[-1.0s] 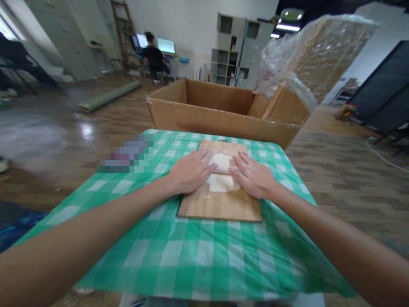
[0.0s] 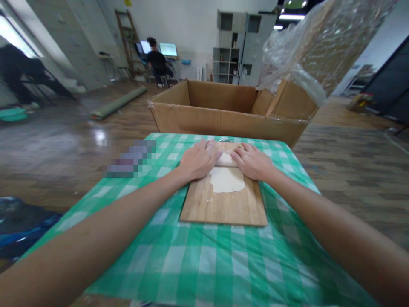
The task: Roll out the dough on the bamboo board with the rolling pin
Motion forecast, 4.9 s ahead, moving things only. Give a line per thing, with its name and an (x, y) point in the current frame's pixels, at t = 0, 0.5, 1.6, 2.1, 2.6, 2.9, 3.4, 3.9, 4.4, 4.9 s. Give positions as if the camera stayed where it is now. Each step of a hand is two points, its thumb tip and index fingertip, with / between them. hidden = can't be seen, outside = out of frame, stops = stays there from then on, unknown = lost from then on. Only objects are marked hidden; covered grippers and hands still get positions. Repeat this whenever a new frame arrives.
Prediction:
wooden rolling pin: (227, 163) (225, 177) (225, 152) (226, 155) (225, 166) (225, 177) (227, 164) (228, 154) (229, 155) (226, 171)
left hand: (220, 153)/(214, 142) (220, 192)/(211, 165) (221, 137)/(216, 132) (224, 146)/(218, 140) (224, 174)/(216, 156) (224, 196)/(216, 166) (228, 167)/(220, 146) (229, 141)/(215, 130) (227, 148)/(217, 147) (221, 179)/(214, 160)
right hand: (233, 159)/(232, 157) (233, 186)/(235, 164) (231, 138)/(230, 134) (231, 145)/(232, 141) (235, 170)/(241, 157) (232, 204)/(244, 171) (235, 163)/(239, 152) (235, 144)/(232, 140) (235, 150)/(237, 143) (234, 191)/(242, 164)

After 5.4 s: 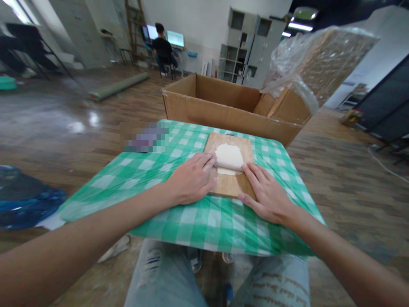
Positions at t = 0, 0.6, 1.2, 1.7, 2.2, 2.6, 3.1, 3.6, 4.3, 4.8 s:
wooden rolling pin: (228, 165) (227, 169) (227, 173) (226, 174) (231, 178) (276, 171) (268, 175) (264, 180) (264, 175) (270, 150)
left hand: (217, 181)/(220, 161) (218, 188)/(221, 164) (213, 201)/(219, 173) (217, 175)/(219, 166) (230, 158)/(226, 146) (229, 159)/(225, 149) (229, 158)/(225, 148) (232, 143)/(228, 144) (218, 161)/(219, 164) (219, 156)/(223, 148)
right hand: (238, 197)/(243, 167) (236, 193)/(242, 167) (237, 208)/(243, 175) (242, 201)/(242, 179) (258, 188)/(255, 188) (292, 189)/(292, 194) (267, 170)/(274, 178) (234, 148)/(236, 149) (263, 174)/(269, 180) (269, 166)/(274, 170)

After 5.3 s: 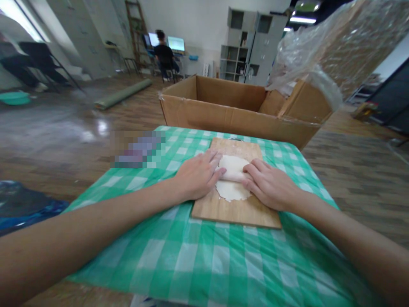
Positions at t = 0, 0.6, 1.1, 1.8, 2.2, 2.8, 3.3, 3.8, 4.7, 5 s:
wooden rolling pin: (233, 176) (233, 164) (235, 181) (233, 167) (232, 157) (234, 161) (231, 160) (231, 150) (234, 161) (235, 154)
left hand: (226, 169)/(223, 156) (227, 154)/(226, 150) (234, 192)/(223, 164) (232, 156)/(224, 148) (227, 137)/(225, 137) (228, 151)/(226, 145) (229, 152)/(223, 147) (228, 140)/(225, 140) (233, 158)/(226, 147) (233, 143)/(227, 137)
right hand: (244, 178)/(246, 177) (242, 157)/(240, 153) (247, 190)/(248, 169) (238, 159)/(240, 151) (242, 145)/(239, 140) (241, 156)/(239, 152) (238, 154)/(237, 151) (236, 145)/(233, 142) (242, 158)/(240, 151) (243, 146)/(237, 143)

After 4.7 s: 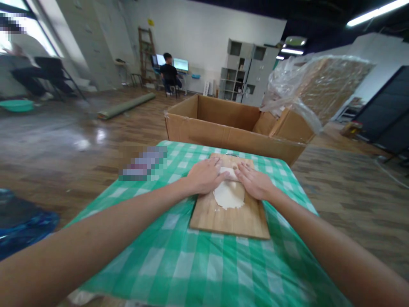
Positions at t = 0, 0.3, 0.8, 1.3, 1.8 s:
wooden rolling pin: (229, 176) (231, 169) (231, 173) (231, 173) (232, 165)
left hand: (228, 173)/(223, 163) (229, 159)/(224, 153) (229, 168)/(224, 162) (230, 170)/(225, 163) (228, 155)/(224, 153)
right hand: (236, 173)/(235, 166) (238, 161)/(233, 158) (239, 170)/(237, 164) (241, 170)/(238, 163) (236, 159)/(235, 158)

